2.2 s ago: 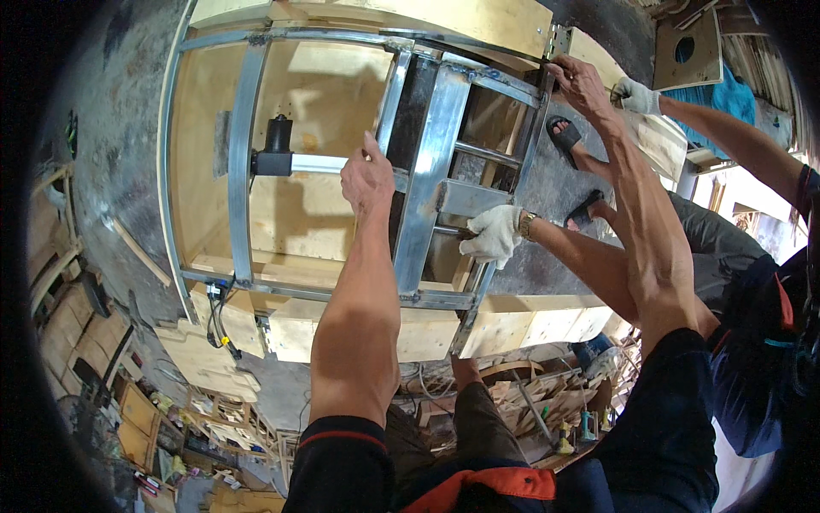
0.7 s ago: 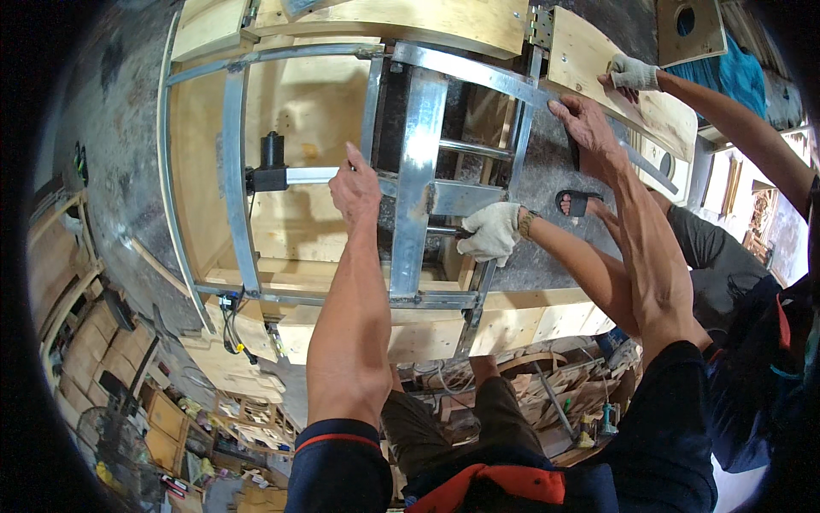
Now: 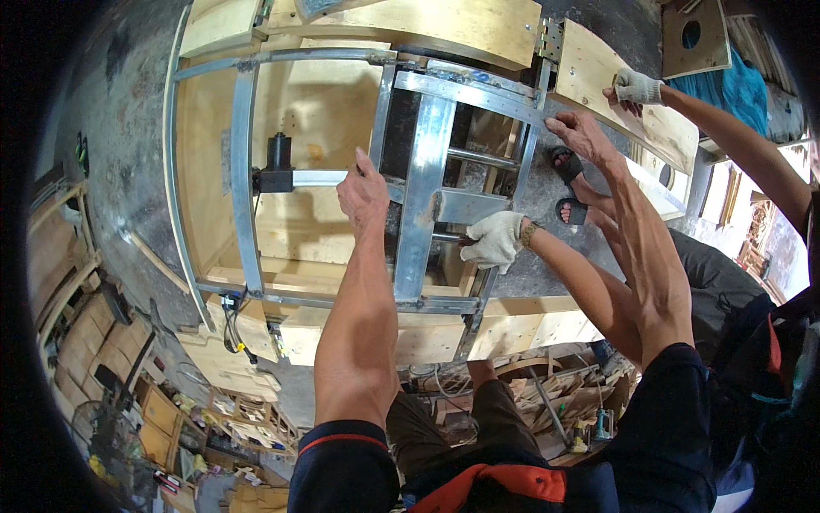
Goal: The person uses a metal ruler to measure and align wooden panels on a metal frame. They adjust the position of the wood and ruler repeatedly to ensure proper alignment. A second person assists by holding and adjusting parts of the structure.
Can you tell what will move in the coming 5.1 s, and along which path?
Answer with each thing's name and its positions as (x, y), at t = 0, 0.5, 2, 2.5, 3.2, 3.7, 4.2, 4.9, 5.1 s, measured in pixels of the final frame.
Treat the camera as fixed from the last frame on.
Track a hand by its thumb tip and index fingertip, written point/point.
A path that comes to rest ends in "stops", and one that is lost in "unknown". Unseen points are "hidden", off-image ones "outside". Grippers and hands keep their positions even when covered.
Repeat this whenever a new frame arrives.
long steel ruler: (541, 118) (539, 115) (545, 124) (546, 123) (537, 121) (546, 121) (548, 120) (533, 126) (388, 228)
left hand: (361, 150)/(363, 168) (360, 150)/(362, 169) (362, 152)/(364, 171) (363, 152)/(364, 170) (355, 157)/(357, 173) (362, 152)/(365, 169) (362, 151)/(363, 166) (364, 146)/(360, 162) (353, 167)/(356, 172)
right hand: (548, 123)/(558, 128) (545, 117)/(552, 121) (469, 226)/(465, 250) (464, 237)/(463, 257) (453, 243)/(456, 261) (469, 244)/(469, 247) (492, 212)/(487, 201) (530, 134)/(535, 128) (395, 219)/(417, 222)

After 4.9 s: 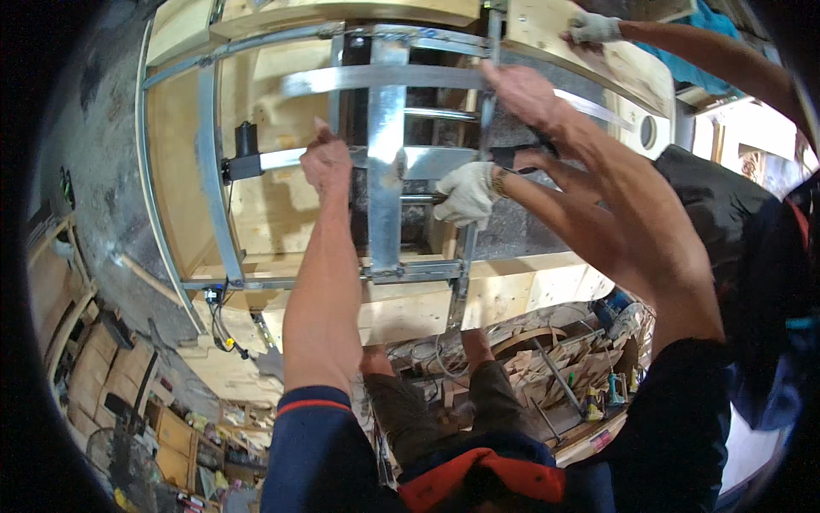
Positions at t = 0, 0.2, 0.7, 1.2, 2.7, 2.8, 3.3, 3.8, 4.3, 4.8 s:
long steel ruler: (477, 80) (334, 186) (307, 505) (359, 393) (476, 256) (473, 257) (471, 254) (475, 250) (465, 250) (479, 251)
left hand: (317, 131)/(318, 149) (308, 152)/(314, 159) (367, 371)/(360, 373) (392, 384)/(375, 391) (390, 382)/(369, 388) stops
right hand: (473, 87)/(479, 83) (335, 171)/(364, 179) outside (369, 450)/(367, 452) (472, 263)/(477, 253) (469, 265)/(474, 253) (470, 262)/(474, 250) (473, 257)/(479, 246) (463, 256)/(470, 244) (475, 259)/(480, 250)

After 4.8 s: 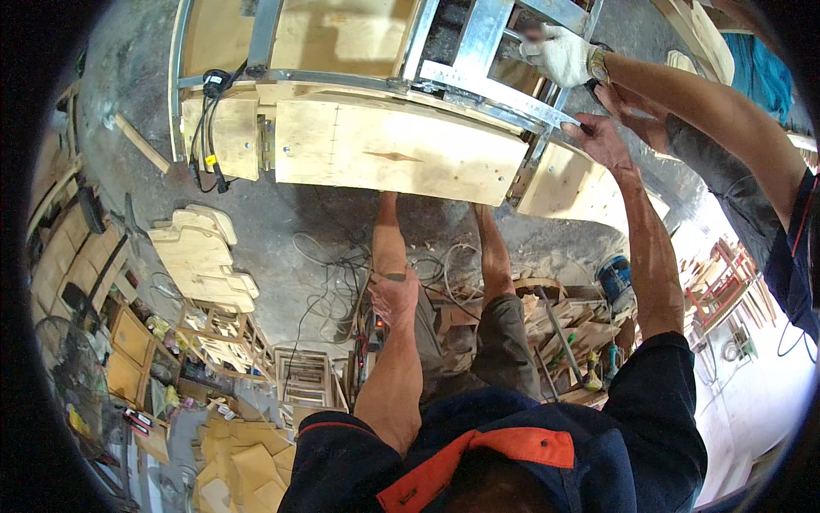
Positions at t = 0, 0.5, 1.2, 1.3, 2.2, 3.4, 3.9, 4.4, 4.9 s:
long steel ruler: (568, 123) (575, 124) (572, 119) (576, 120) (515, 264) hidden (97, 112) outside hidden
left hand: (409, 272)/(371, 275) (410, 269)/(373, 274) (408, 272)/(375, 278) (409, 273)/(375, 278) (416, 254)/(444, 232) unknown
right hand: (564, 127)/(566, 125) (573, 130)/(574, 129) (571, 128)/(573, 129) (573, 128)/(575, 129) (474, 244)/(491, 238) (387, 83)/(410, 57) (459, 42)/(487, 11) outside outside

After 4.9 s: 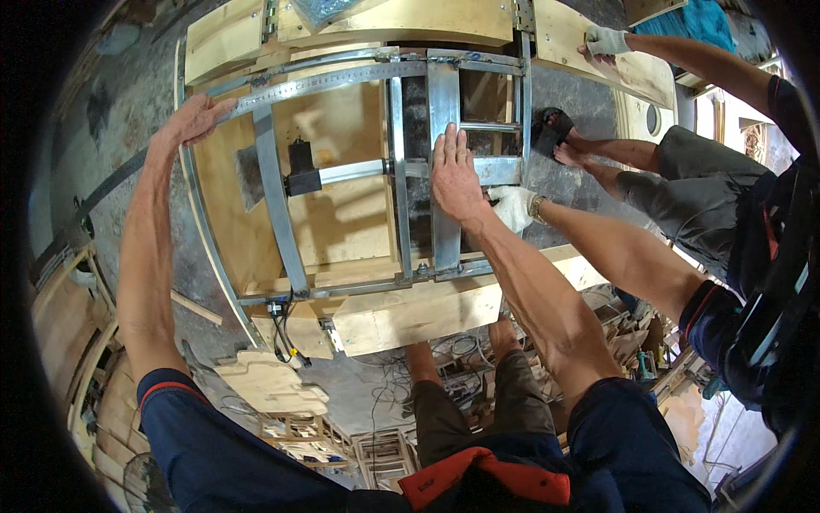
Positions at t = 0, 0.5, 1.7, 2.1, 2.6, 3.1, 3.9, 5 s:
long steel ruler: (224, 112) (227, 104) (228, 108) (224, 202) (277, 281) (274, 286) (274, 284) (355, 384)
left hand: (234, 102)/(205, 128) (234, 96)/(204, 119) (234, 103)/(212, 122) (228, 196)/(204, 214) (274, 285)/(249, 299) (277, 282)/(253, 297) (274, 283)/(251, 297) (349, 397)/(357, 414)
right hand: (441, 171)/(445, 135) (441, 172)/(444, 137) (440, 177)/(444, 140) (439, 168)/(440, 132) (438, 158)/(448, 122) (439, 159)/(444, 122) (436, 157)/(441, 119) (436, 240)/(442, 237)

